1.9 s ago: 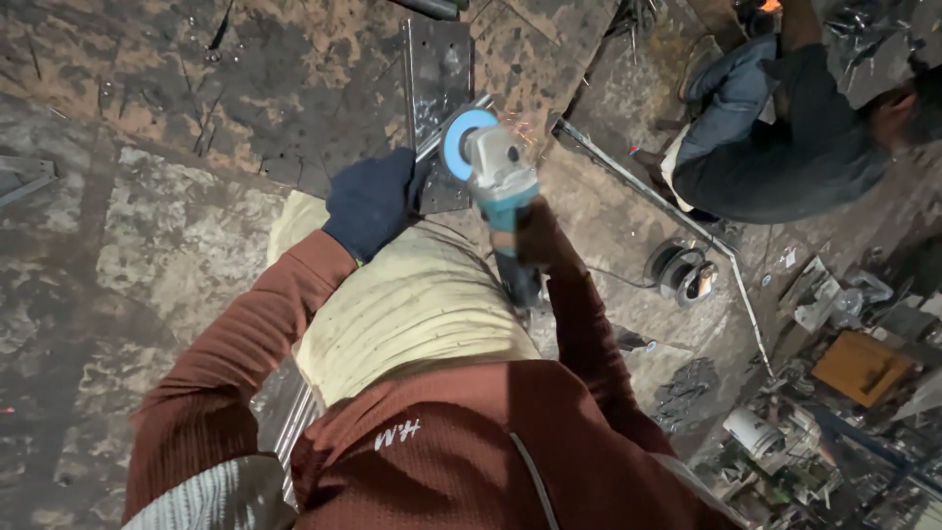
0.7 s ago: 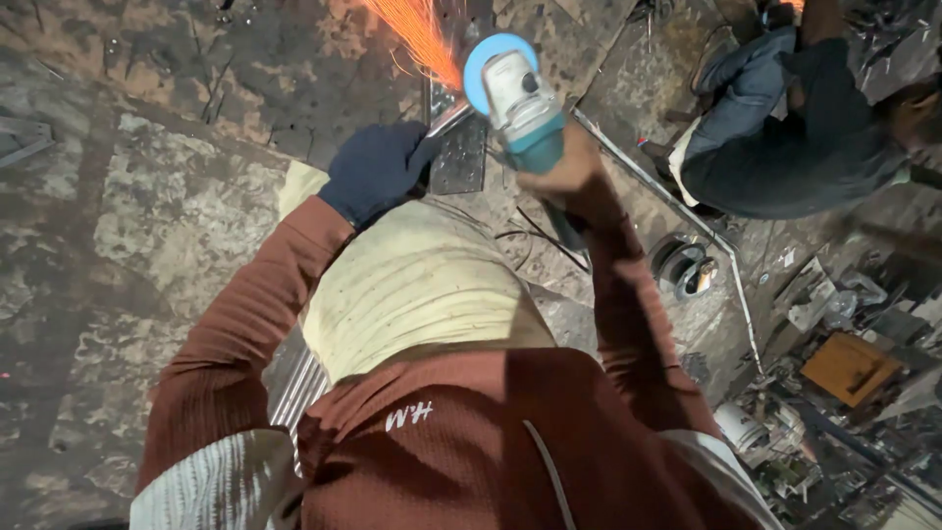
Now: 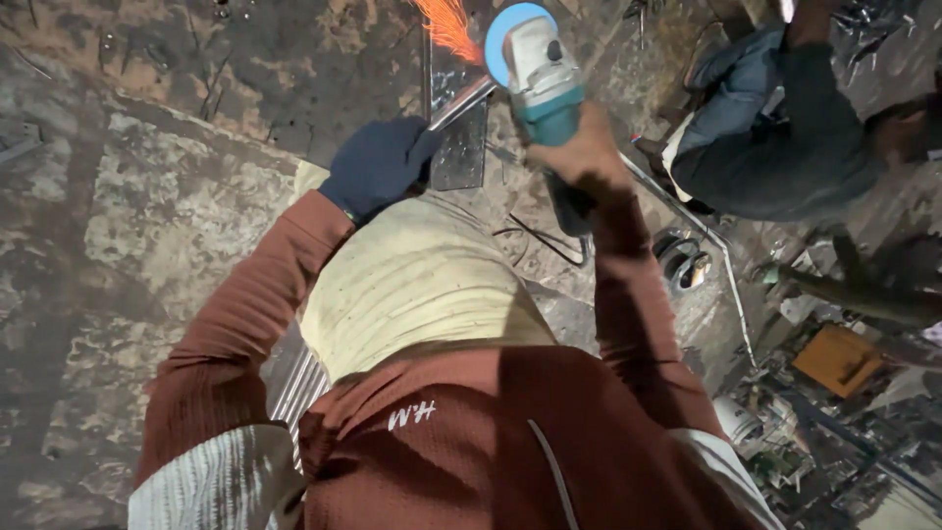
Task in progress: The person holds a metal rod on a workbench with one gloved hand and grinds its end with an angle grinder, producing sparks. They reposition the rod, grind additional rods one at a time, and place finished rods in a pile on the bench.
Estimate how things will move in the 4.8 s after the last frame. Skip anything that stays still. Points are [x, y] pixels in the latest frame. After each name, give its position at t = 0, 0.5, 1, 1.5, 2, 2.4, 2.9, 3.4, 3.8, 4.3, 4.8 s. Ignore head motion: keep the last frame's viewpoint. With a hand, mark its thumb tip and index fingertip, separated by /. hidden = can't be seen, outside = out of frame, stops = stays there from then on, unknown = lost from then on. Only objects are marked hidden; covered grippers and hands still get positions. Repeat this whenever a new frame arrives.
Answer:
teal angle grinder with blue disc: [548, 103] [538, 105] [535, 110] [543, 108] [574, 94] [557, 167] [512, 185] [500, 192] [497, 198] [510, 193] [501, 191]
left hand: [438, 139]/[424, 149] [434, 135]/[421, 157] [429, 128]/[420, 159] [426, 130]/[418, 164] [432, 129]/[419, 154] [422, 110]/[422, 108] [427, 122]/[421, 109] [422, 123]/[424, 118] [413, 108]/[414, 113] [429, 125]/[428, 112] [414, 127]/[417, 121]
right hand: [533, 152]/[569, 107] [531, 156]/[571, 104] [526, 164]/[549, 118] [532, 158]/[566, 110] [557, 139]/[580, 99] [538, 192]/[543, 164] [500, 225]/[515, 176] [491, 232]/[507, 168] [487, 239]/[505, 180] [502, 244]/[510, 199] [491, 233]/[512, 173]

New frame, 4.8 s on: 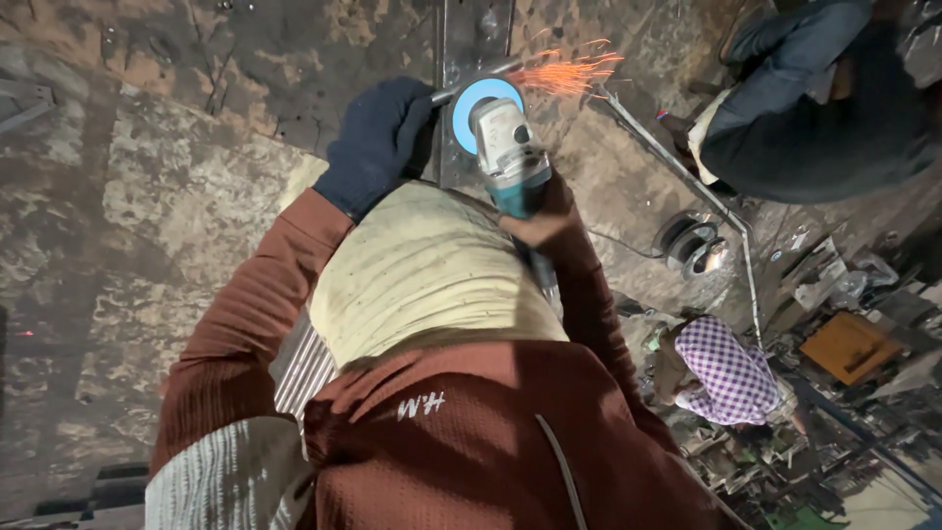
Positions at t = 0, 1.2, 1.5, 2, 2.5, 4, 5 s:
teal angle grinder with blue disc: [517, 175] [519, 175] [518, 174] [527, 164] [523, 163] [526, 161] [535, 153]
left hand: [429, 107]/[432, 101] [439, 99]/[448, 88] [435, 86]/[437, 100] [447, 94]/[443, 80] [444, 95]/[445, 82] [429, 73]/[428, 81] [445, 87]/[444, 85]
right hand: [504, 218]/[529, 157] [507, 218]/[530, 155] [506, 216]/[528, 151] [508, 207]/[527, 155] [506, 204]/[534, 148] [507, 197]/[524, 149] [516, 196]/[532, 147]

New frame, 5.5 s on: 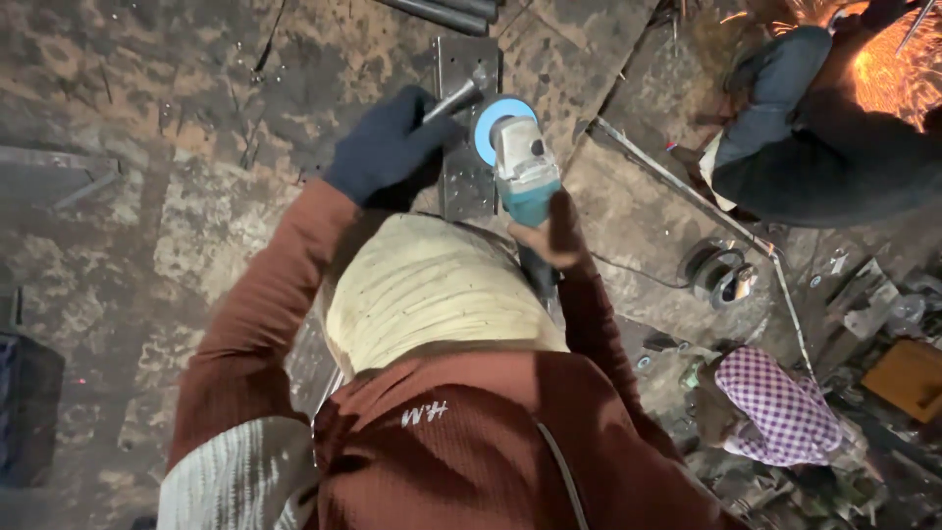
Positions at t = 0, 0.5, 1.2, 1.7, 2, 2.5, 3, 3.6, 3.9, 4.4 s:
teal angle grinder with blue disc: [528, 187] [546, 200] [547, 190] [553, 167] [536, 163] [543, 155] [546, 145] [524, 161] [542, 165] [544, 162]
short metal rod: [447, 103] [376, 97] [452, 134] [455, 143] [451, 142] [455, 141] [455, 135] [445, 136] [459, 143] [459, 140]
left hand: [443, 115]/[436, 126] [349, 115]/[344, 100] [419, 149]/[425, 148] [427, 157]/[433, 146] [428, 160]/[431, 145] [431, 161]/[432, 139] [430, 155]/[431, 133] [431, 149]/[434, 135] [433, 157]/[438, 152] [440, 161]/[443, 150]
right hand: [510, 225]/[527, 182] [525, 238]/[532, 210] [526, 226]/[533, 215] [524, 206]/[536, 176] [519, 208]/[527, 158] [530, 192]/[548, 157] [527, 183]/[537, 145] [508, 203]/[543, 157] [518, 203]/[527, 163] [522, 207]/[526, 182]

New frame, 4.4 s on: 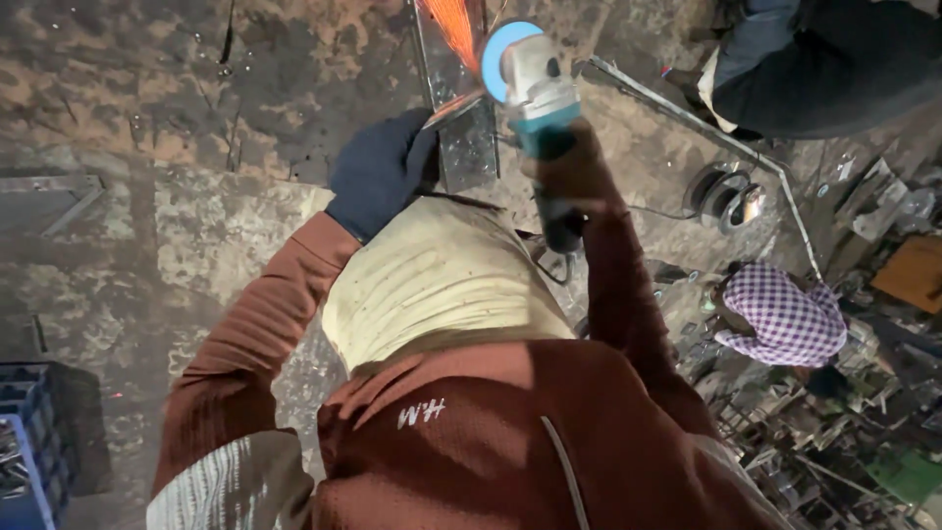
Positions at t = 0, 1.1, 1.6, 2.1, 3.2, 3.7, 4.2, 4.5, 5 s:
teal angle grinder with blue disc: [545, 118] [518, 149] [528, 137] [520, 145] [564, 151] [526, 192] [552, 149] [550, 127] [542, 108]
short metal rod: [450, 110] [436, 127] [441, 121] [435, 123] [448, 109] [463, 107] [452, 97] stops
left hand: [433, 136]/[435, 123] [434, 140]/[430, 123] [424, 135]/[430, 143] [422, 134]/[429, 146] [426, 125]/[435, 125] [429, 124]/[423, 113] [412, 112]/[424, 120] [414, 109]/[423, 137] [417, 112]/[426, 134]
right hand: [528, 169]/[528, 142] [507, 191]/[525, 126] [518, 181]/[524, 132] [511, 186]/[530, 125] [546, 190]/[564, 155] [519, 242]/[528, 190] [542, 198]/[535, 185] [533, 172]/[562, 125] [518, 154]/[536, 102]

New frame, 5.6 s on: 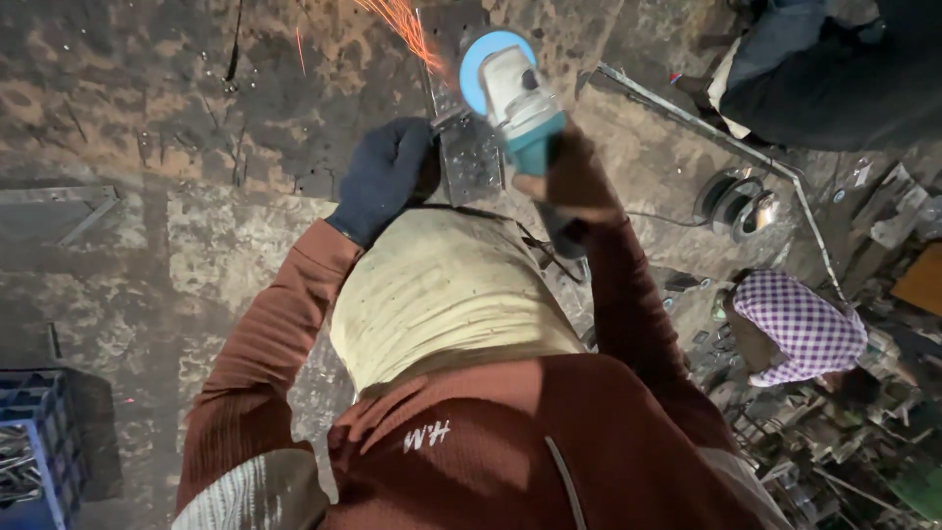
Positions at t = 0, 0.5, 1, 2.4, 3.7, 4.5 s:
teal angle grinder with blue disc: [530, 131] [549, 125] [548, 117] [550, 122] [527, 190] [522, 184]
left hand: [424, 127]/[427, 163] [430, 133]/[434, 134] [431, 136]/[437, 126] [423, 122]/[426, 159] [427, 135]/[427, 119] [411, 123]/[415, 125]
right hand: [517, 178]/[529, 123] [532, 174]/[534, 131] [532, 164]/[528, 123] [534, 171]/[535, 134] [515, 234]/[529, 183] [513, 231]/[535, 168]

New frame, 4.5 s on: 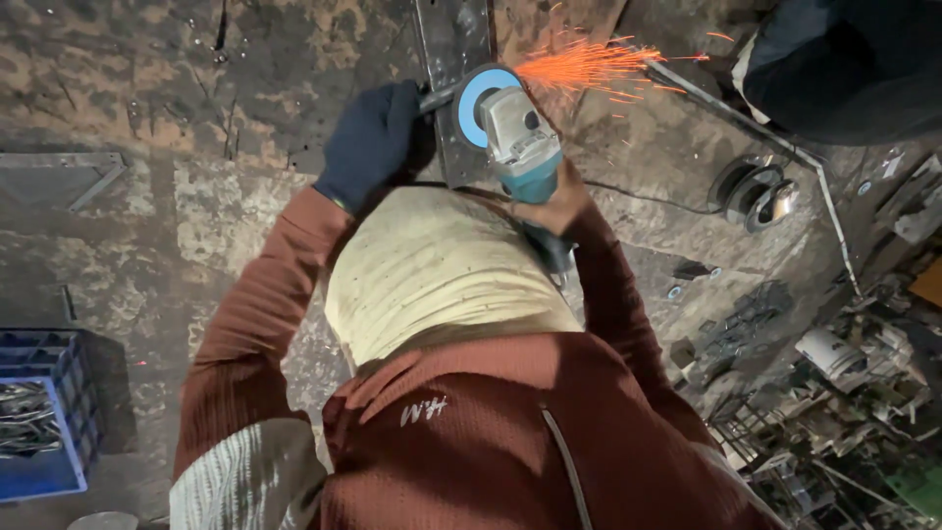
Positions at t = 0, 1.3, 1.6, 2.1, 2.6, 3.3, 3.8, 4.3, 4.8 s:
teal angle grinder with blue disc: [527, 159] [532, 147] [535, 143] [550, 169] [535, 153] [532, 146] [531, 147] [524, 139] [551, 144]
short metal rod: [439, 99] [442, 91] [443, 93] [452, 92] [444, 94] [436, 88] [432, 95] [424, 97] [410, 50]
left hand: [409, 93]/[414, 95] [422, 104]/[425, 87] [420, 108]/[419, 99] [428, 110]/[424, 86] [425, 111]/[423, 93] [406, 91]/[420, 128] [422, 109]/[415, 89] [427, 117]/[411, 104] [378, 96]/[403, 113]
right hand: [516, 208]/[541, 143] [521, 199]/[551, 136] [525, 193]/[545, 133] [538, 214]/[535, 183] [524, 200]/[548, 141] [519, 196]/[552, 134] [521, 195]/[547, 140] [513, 187]/[534, 131] [537, 194]/[537, 167]

